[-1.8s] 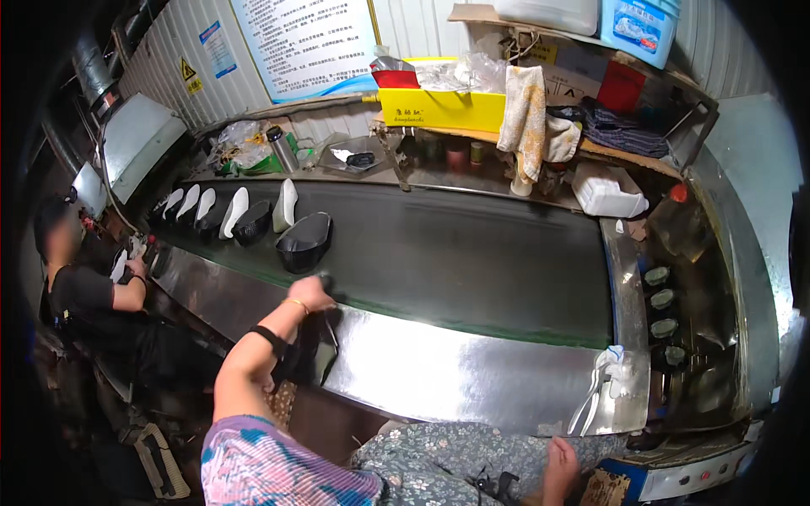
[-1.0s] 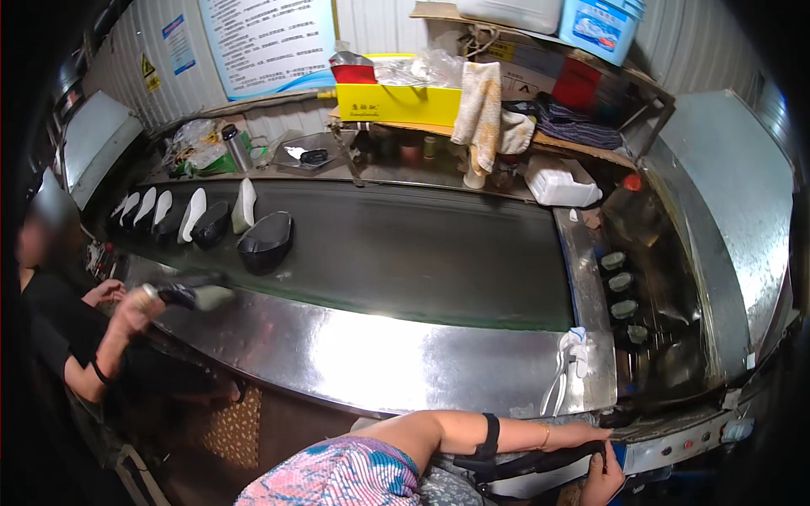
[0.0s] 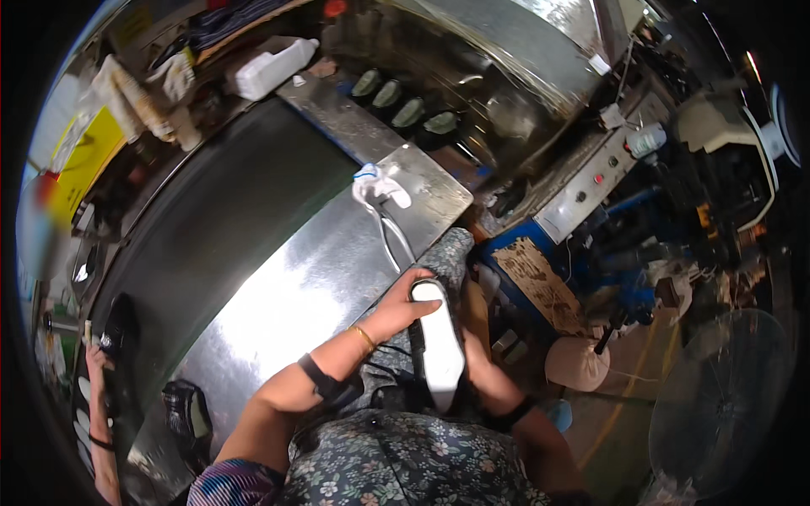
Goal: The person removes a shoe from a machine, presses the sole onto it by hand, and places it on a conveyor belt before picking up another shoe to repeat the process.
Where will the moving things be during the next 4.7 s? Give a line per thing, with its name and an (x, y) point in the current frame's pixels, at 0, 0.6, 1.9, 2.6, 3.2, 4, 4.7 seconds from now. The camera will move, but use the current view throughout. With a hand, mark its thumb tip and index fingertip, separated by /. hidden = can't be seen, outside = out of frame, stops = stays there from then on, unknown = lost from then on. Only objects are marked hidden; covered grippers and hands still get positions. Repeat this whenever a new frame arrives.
black leather shoe on a last: (438, 342) (437, 344) (427, 321) (404, 301) (719, 272) (718, 272) (722, 250)
left hand: (438, 300)/(433, 274) (439, 315)/(438, 285) (418, 240)/(433, 254) (361, 255)/(378, 256) (415, 344)/(418, 342) (423, 341)/(422, 335) (423, 334)/(418, 330)
right hand: (465, 311)/(441, 316) (444, 337)/(453, 318) (454, 247)/(444, 266) (428, 351)/(433, 308) (682, 285)/(702, 275) (663, 275)/(687, 265) (674, 246)/(692, 240)

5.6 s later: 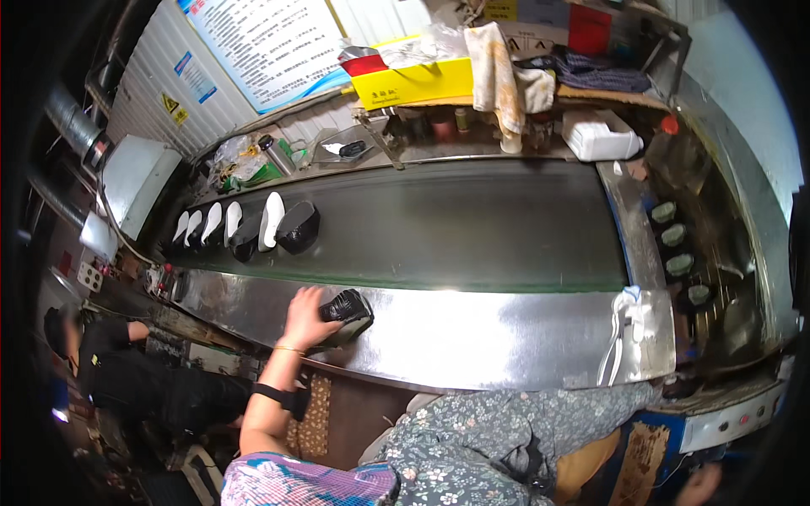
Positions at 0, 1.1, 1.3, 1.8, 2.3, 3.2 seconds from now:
black leather shoe on a last: (339, 316) (630, 459) (578, 464) (581, 458) (569, 452) (574, 440)
left hand: (346, 326)/(330, 292) (605, 415)/(604, 459) (605, 415)/(599, 434) (620, 414)/(622, 417) (598, 428)/(613, 410) (606, 391)/(613, 396)

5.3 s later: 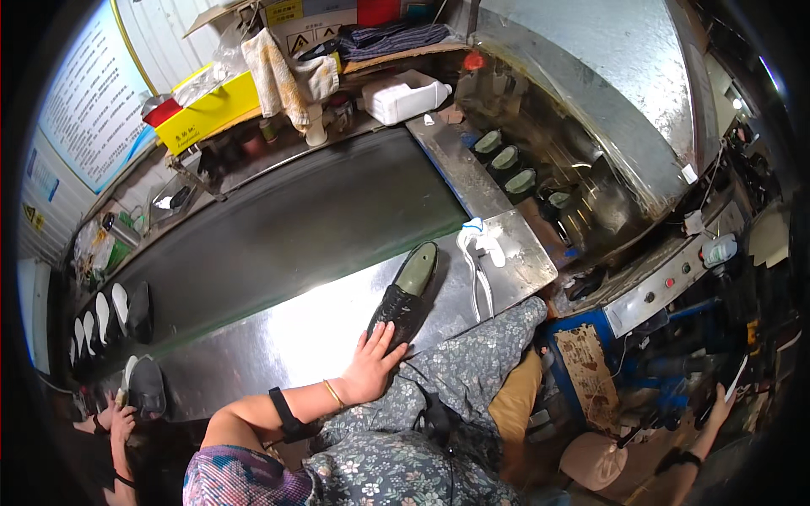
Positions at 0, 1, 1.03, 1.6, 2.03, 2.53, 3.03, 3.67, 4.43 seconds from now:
black leather shoe on a last: (726, 386) (481, 408) (480, 409) (553, 229) stops
black leather shoe on a last: (405, 299) (387, 300) (387, 300) (402, 295) (481, 312) (729, 368) (721, 352) (728, 347) (741, 334)
left hand: (383, 371)/(399, 347) (483, 378)/(481, 362) (480, 388)/(483, 368) (412, 307)/(392, 268) (465, 314)/(453, 280) (420, 354)/(427, 347) (437, 370)/(442, 360) (450, 374)/(450, 377) (437, 364)/(440, 358)
right hand: (717, 378)/(730, 377) (512, 392)/(495, 377) (508, 405)/(493, 389) (508, 257)/(518, 248) (480, 357)/(499, 320) (703, 388)/(727, 374) (696, 370)/(718, 354) (705, 360)/(724, 347) (722, 342)/(739, 331)

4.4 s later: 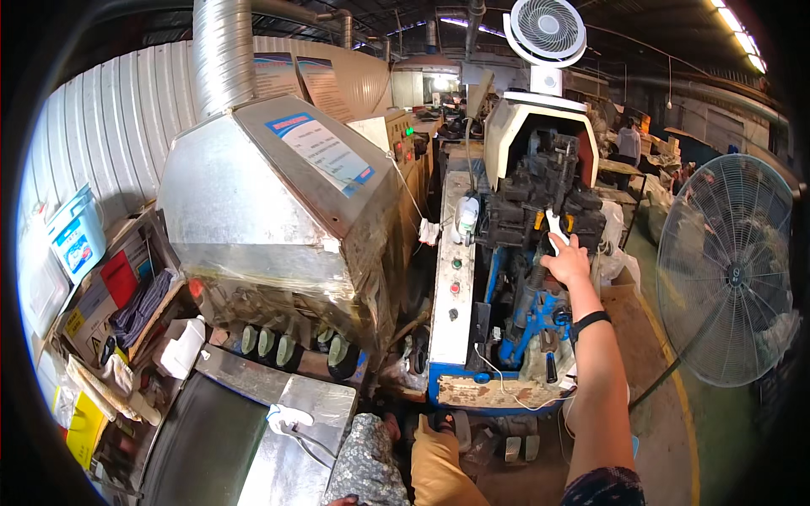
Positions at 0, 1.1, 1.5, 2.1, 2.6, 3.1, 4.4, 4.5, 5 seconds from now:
black leather shoe on a last: (554, 234) (555, 235) (563, 234) (559, 232) (554, 245) (499, 329) (451, 497) (463, 490) (304, 361)
left hand: outside/(355, 502) outside/(359, 502) outside/(363, 499) outside/(367, 500) outside/(359, 505) (371, 497)/(371, 480) (385, 496)/(381, 463) (313, 468)/(302, 451) (293, 470)/(288, 457)
right hand: (546, 262)/(553, 233) (548, 256)/(556, 228) (556, 244)/(572, 216) (556, 243)/(571, 218) (550, 273)/(569, 242) (496, 385)/(523, 348) (478, 463)/(475, 459) (493, 474)/(494, 456) (303, 378)/(311, 342)

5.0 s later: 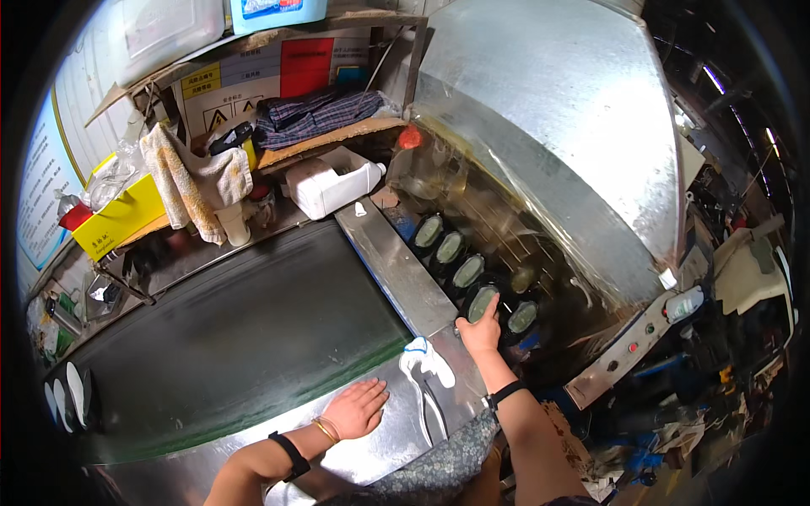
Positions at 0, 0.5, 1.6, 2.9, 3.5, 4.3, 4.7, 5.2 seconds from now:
black shoe on a green last: (428, 234) (428, 234) (438, 214) hidden hidden hidden hidden hidden
left hand: (380, 411)/(384, 394) (378, 414)/(384, 396) (374, 421)/(382, 403) (385, 409)/(393, 389) (211, 439)/(198, 424) (300, 456)/(293, 433) (320, 476)/(314, 452) (321, 476)/(316, 452)
right hand: (463, 321)/(500, 294) (499, 307)/(516, 301) (428, 238)/(415, 222) (458, 447)/(458, 450) (416, 473)/(424, 474) (415, 474)/(421, 473) (418, 472)/(424, 473) (420, 469)/(428, 471)

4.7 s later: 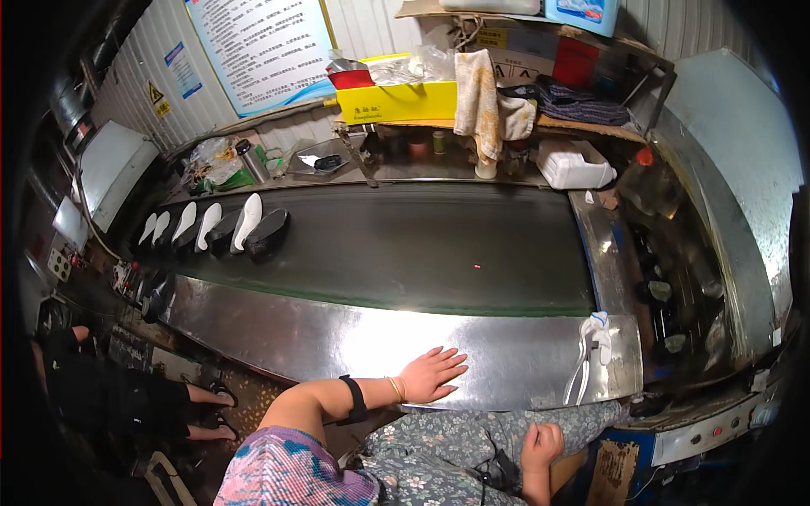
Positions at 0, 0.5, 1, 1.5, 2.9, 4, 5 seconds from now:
black leather shoe on a last: hidden hidden hidden hidden (150, 309) (313, 363) (579, 480)
right hand: (533, 428)/(537, 431) (534, 427)/(538, 433) (537, 424)/(539, 427) (535, 426)/(538, 427) (535, 423)/(540, 424) (541, 415)/(543, 415) (601, 445)/(605, 437)

